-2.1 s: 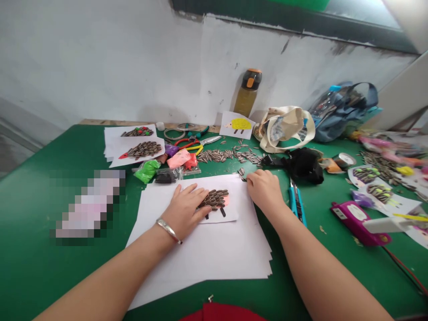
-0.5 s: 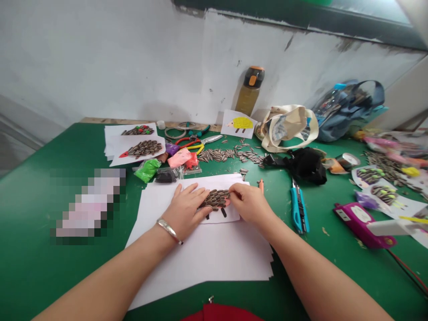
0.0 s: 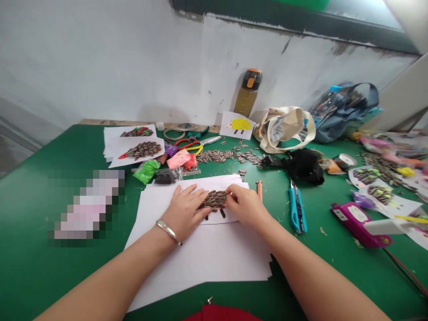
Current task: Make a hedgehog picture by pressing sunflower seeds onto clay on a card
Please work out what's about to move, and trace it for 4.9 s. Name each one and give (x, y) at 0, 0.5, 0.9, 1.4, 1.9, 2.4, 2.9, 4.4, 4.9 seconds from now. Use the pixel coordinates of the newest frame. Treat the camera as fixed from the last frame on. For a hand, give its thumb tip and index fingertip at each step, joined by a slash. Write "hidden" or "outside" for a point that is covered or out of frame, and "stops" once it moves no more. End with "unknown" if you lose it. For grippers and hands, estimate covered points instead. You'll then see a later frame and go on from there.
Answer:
sunflower seed: hidden hidden hidden hidden (241, 175) (233, 195) (228, 198) stops
right hand: (231, 197)/(227, 199) (231, 196)/(231, 204) (231, 196)/(231, 203) (231, 195)/(231, 203) (246, 180)/(240, 181) (239, 189)/(233, 196) (233, 197)/(231, 205) (233, 198)/(234, 207) (236, 198)/(237, 209)

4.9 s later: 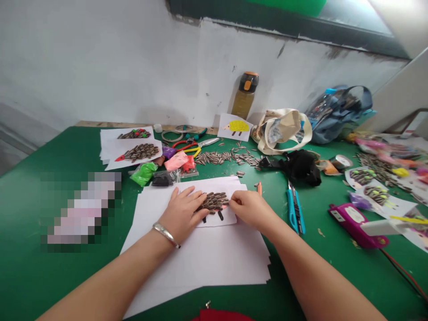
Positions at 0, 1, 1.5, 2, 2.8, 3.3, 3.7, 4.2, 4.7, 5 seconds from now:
sunflower seed: hidden hidden (241, 176) (239, 174) (226, 202) (226, 202) (226, 203) (224, 202) (228, 202) (230, 202)
right hand: (235, 199)/(237, 211) (235, 200)/(237, 209) (247, 179)/(240, 179) (245, 175)/(239, 174) (232, 203)/(229, 210) (233, 202)/(229, 209) (232, 203)/(231, 212) (229, 204)/(226, 210) (236, 203)/(236, 214) (238, 201)/(240, 212)

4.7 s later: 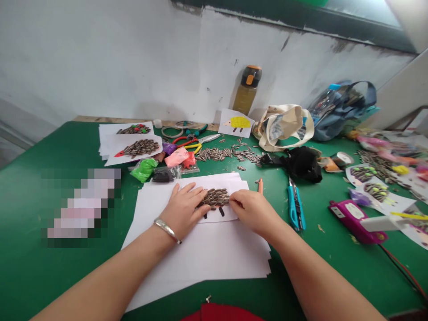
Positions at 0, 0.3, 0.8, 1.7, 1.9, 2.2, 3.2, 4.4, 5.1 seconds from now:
left hand: (207, 205)/(208, 194) (207, 206)/(208, 194) (207, 206)/(208, 194) (207, 206)/(209, 195) (207, 206)/(209, 194) (207, 206)/(208, 194) (198, 200)/(206, 191) (173, 183)/(181, 177) (179, 188)/(183, 180)

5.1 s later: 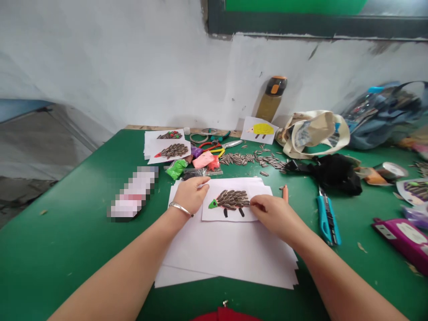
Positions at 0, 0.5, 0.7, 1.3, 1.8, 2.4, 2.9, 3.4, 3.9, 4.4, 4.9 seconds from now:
white card with seed hedgehog: (231, 202) (231, 202) (231, 202) (231, 202) (231, 204) (234, 203) (239, 198) stops
left hand: (206, 185)/(209, 179) (207, 188)/(210, 181) (206, 188)/(212, 182) (210, 183)/(212, 175) (212, 184)/(215, 176) (218, 188)/(213, 174) (226, 195)/(220, 195) (228, 194)/(224, 195) (230, 194)/(231, 195) stops
right hand: (256, 205)/(254, 213) (257, 206)/(253, 211) (257, 206)/(253, 211) (260, 196)/(251, 191) (255, 189)/(247, 192) (257, 189)/(254, 193) (258, 182)/(255, 183) (255, 186)/(248, 187) (255, 185)/(249, 187) (257, 184)/(257, 195) (258, 185)/(253, 194)

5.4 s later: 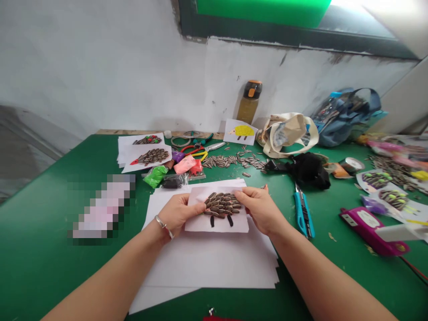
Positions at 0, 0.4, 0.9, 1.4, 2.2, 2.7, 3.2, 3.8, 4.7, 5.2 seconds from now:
white card with seed hedgehog: (218, 208) (217, 205) (216, 205) (213, 207) (213, 233) stops
bag of green clay: (155, 176) (155, 176) (155, 176) (155, 176) (155, 176) (157, 176) (183, 181) (212, 208) (201, 206) (201, 208)
left hand: (211, 206)/(210, 203) (209, 202)/(208, 203) (206, 198)/(206, 203) (204, 195)/(201, 202) (170, 184)/(172, 178) (158, 180)/(154, 165) (180, 186)/(179, 167) (218, 214)/(220, 201) (211, 209)/(211, 213) (214, 213)/(214, 213)
right hand: (234, 191)/(233, 201) (241, 185)/(237, 197) (238, 190)/(237, 200) (233, 196)/(235, 204) (236, 198)/(232, 199) (236, 200)/(231, 201) (236, 194)/(233, 185) (222, 206)/(217, 205) (219, 198)/(216, 208) (220, 201)/(222, 213)

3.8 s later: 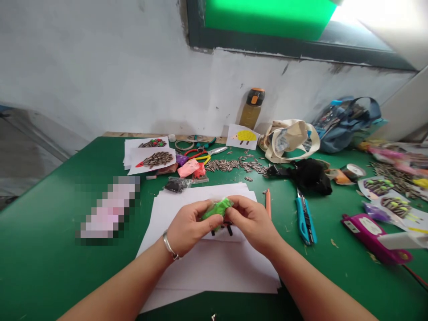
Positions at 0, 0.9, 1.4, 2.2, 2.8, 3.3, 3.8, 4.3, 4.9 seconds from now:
bag of green clay: (217, 210) (206, 208) (206, 211) (207, 216) (207, 226) (206, 223) (205, 218) (204, 212) (206, 220)
left hand: (222, 216)/(224, 204) (216, 212)/(216, 216) (219, 216)/(218, 215) (218, 219)/(218, 224) (217, 219)/(216, 230) (210, 222)/(212, 230) (213, 213)/(209, 221) (215, 208)/(207, 219) (220, 218)/(211, 225)
right hand: (226, 209)/(221, 208) (223, 201)/(221, 210) (225, 204)/(227, 216) (224, 217)/(224, 225) (223, 226)/(231, 228) (222, 219)/(229, 224) (223, 219)/(221, 218) (222, 217)/(222, 227) (226, 220)/(213, 224)

